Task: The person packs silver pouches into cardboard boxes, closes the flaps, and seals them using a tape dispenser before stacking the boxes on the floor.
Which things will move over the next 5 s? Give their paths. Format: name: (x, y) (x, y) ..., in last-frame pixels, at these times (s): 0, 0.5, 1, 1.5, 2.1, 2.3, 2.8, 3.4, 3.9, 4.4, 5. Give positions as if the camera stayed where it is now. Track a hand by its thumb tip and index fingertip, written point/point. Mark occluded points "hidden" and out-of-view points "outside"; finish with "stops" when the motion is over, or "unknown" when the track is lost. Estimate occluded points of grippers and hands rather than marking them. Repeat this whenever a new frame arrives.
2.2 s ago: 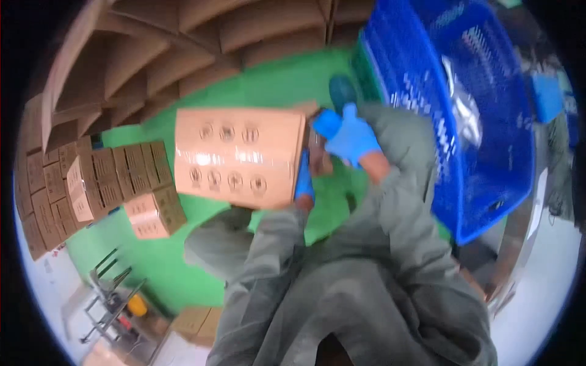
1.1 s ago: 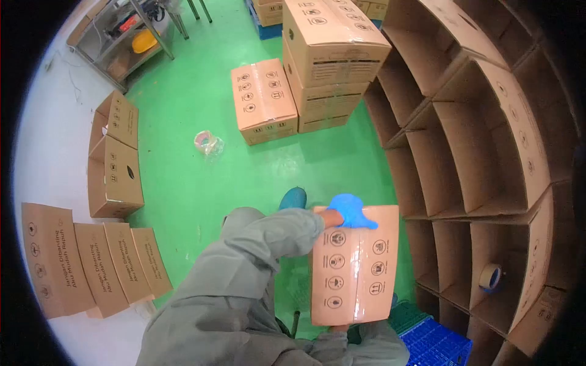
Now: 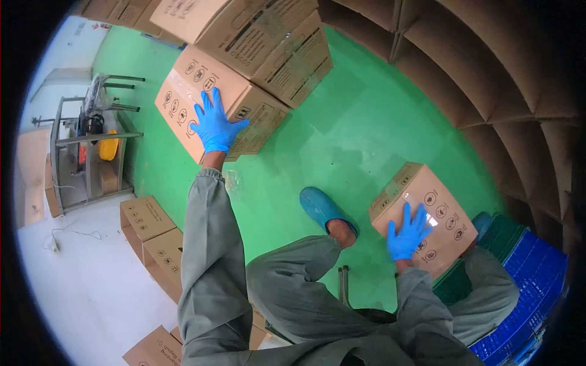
cardboard box: hidden hidden hidden (430, 234) (438, 223) (439, 244) (454, 269) (454, 268) (449, 259) (451, 262) (453, 269)
silver pouch: hidden hidden hidden hidden (482, 290) (492, 296) (529, 329) (445, 194) (419, 211) stops
left hand: (246, 122)/(215, 88) (238, 117)/(211, 85) (354, 212)/(346, 188) (392, 333)/(416, 326) (416, 306)/(427, 306) (416, 314)/(427, 310) (432, 329)/(437, 323) (433, 329)/(433, 327) (427, 330)/(436, 327) (428, 330)/(438, 328) (429, 331)/(433, 329)

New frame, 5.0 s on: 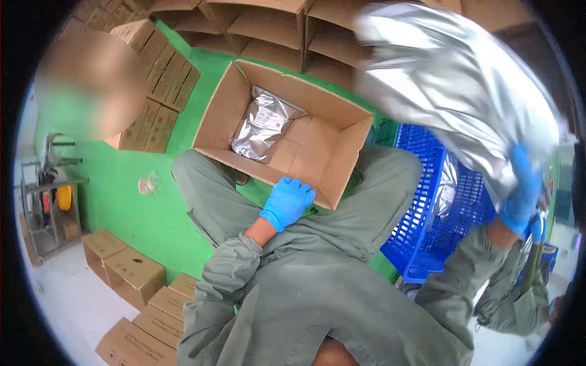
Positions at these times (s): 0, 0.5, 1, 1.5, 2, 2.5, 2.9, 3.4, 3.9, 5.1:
silver pouch: (458, 91) (305, 148) (305, 148) (305, 148) (305, 148) (305, 148) (305, 148) (305, 148) (305, 148) hidden
silver pouch: hidden (453, 184) (434, 189) (469, 164) (353, 43) (268, 120) (266, 123) (258, 124) stops
silver pouch: hidden hidden hidden hidden hidden hidden (433, 192) (436, 189) (503, 121) (305, 151)
left hand: (306, 201)/(308, 197) (303, 202)/(309, 195) (303, 202)/(312, 193) (304, 200)/(307, 195) (304, 203)/(306, 199) (268, 135)/(266, 90) (266, 130)/(269, 99) (270, 116)/(268, 86) (226, 145)/(215, 116) (241, 172)/(241, 154)
right hand: (515, 153)/(512, 139) (319, 180)/(324, 175) (438, 210)/(436, 209) (481, 154)/(482, 157) (417, 54)/(429, 42) (428, 125)/(433, 120) (442, 222)/(440, 232) (445, 191)/(436, 189) (524, 157)/(531, 148) (430, 212)/(420, 211)

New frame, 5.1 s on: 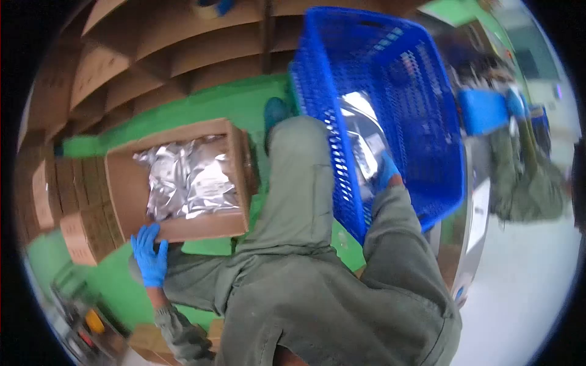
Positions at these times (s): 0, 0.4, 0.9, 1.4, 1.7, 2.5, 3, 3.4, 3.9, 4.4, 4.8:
cardboard box: (178, 181) (177, 184) (175, 188) (180, 178) (180, 178) (180, 178) (180, 178) (183, 190) (189, 184) (188, 185) (191, 182)
silver pouch: (364, 137) (398, 98) (60, 195) (159, 184) (167, 181) (155, 185) (155, 185) (155, 185) (155, 185) hidden hidden
silver pouch: hidden hidden hidden hidden (354, 159) outside (212, 174) (227, 174) (207, 181) stops
left hand: (165, 241)/(156, 228) (164, 242)/(152, 230) (165, 246)/(151, 234) (172, 197)/(149, 157) (180, 189)/(167, 142) (131, 224)/(102, 209) (196, 201)/(160, 155) (230, 211)/(216, 156) (139, 210)/(120, 220) (202, 203)/(172, 192) (204, 206)/(175, 196)
right hand: (383, 150)/(372, 153) (392, 98)/(412, 95) (98, 178)/(77, 133) (371, 99)/(377, 98) (363, 178)/(355, 186) (365, 29)/outside (211, 142)/(203, 121) (217, 180)/(232, 154) (207, 190)/(208, 160) (88, 199)/(70, 170) (128, 170)/(127, 154)

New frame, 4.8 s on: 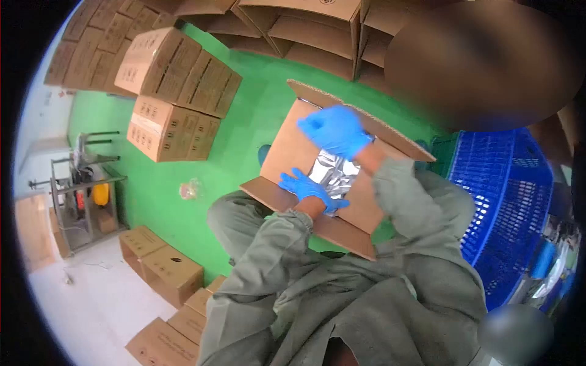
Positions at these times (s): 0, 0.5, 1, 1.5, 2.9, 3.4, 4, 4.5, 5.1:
cardboard box: (334, 169) (331, 172) (334, 160) (327, 157) (322, 152) stops
blue tape dispenser with tape roll: (458, 43) (458, 43) (458, 43) (458, 43) (482, 95) (354, 173) (335, 163) (347, 173) (305, 147)
left hand: (343, 204)/(313, 172) (333, 220)/(319, 183) (341, 145)/(334, 121) (342, 184)/(336, 154) (323, 161)/(324, 142) (320, 160)/(322, 143) (305, 125)/(306, 131) (339, 159)/(334, 154) (243, 90)/(243, 93)
right hand: (309, 123)/(316, 106) (340, 166)/(340, 137) (345, 163)/(349, 134) (380, 44)/(375, 46) (471, 100)/(481, 85) (345, 185)/(356, 152) (332, 180)/(344, 144) (343, 187)/(354, 153) (302, 164)/(317, 128)

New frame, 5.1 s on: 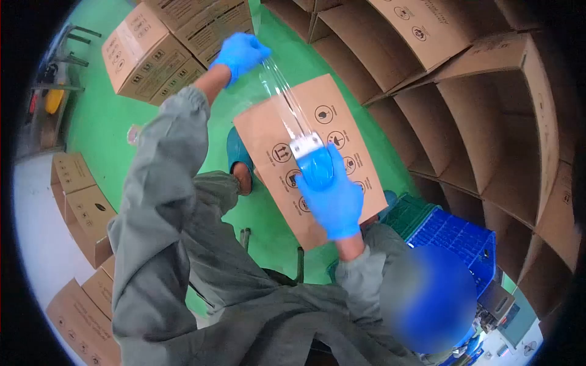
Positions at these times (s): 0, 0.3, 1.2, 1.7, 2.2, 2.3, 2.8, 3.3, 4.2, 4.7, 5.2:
cardboard box: (309, 160) (308, 164) (317, 169) (306, 164) (299, 154) (308, 158) (314, 157) (245, 155) (120, 29) (117, 33) (117, 33)
blue tape dispenser with tape roll: (313, 163) (300, 128) (363, 262) (342, 229) (433, 224) (475, 197) (493, 143) stops
left hand: (265, 52)/(260, 55) (273, 92)/(272, 95) (367, 214)/(378, 189) (355, 220)/(352, 214) (331, 245)/(329, 234) (340, 266)/(343, 253) (321, 96)/(293, 95) (199, 78)/(181, 98) (137, 30)/(120, 4) outside unknown
right hand: (299, 179)/(332, 145) (286, 138)/(311, 112) (355, 264)/(363, 250) (337, 225)/(340, 222) (426, 225)/(439, 222) (475, 197)/(475, 196) (450, 184)/(453, 184) (291, 172)/(282, 174) (315, 153)/(335, 143) unknown

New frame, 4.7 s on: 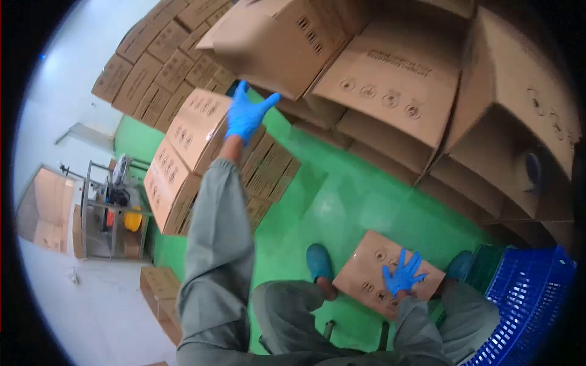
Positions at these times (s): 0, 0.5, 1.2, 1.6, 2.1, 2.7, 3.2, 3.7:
cardboard box: (279, 44) (240, 71) (405, 310) (413, 312) (398, 294) (389, 283) (385, 292) (391, 292)
silver pouch: hidden hidden hidden (499, 318) hidden (355, 263) (365, 270) (365, 270)
silver pouch: hidden hidden hidden hidden hidden outside (500, 328) hidden
left hand: (265, 92)/(247, 87) (106, 54)/(122, 66) (459, 328)/(448, 327) (380, 301)/(378, 289) (330, 273)/(326, 259) (319, 264)/(326, 259) (321, 265)/(315, 271) (329, 267)/(316, 265)

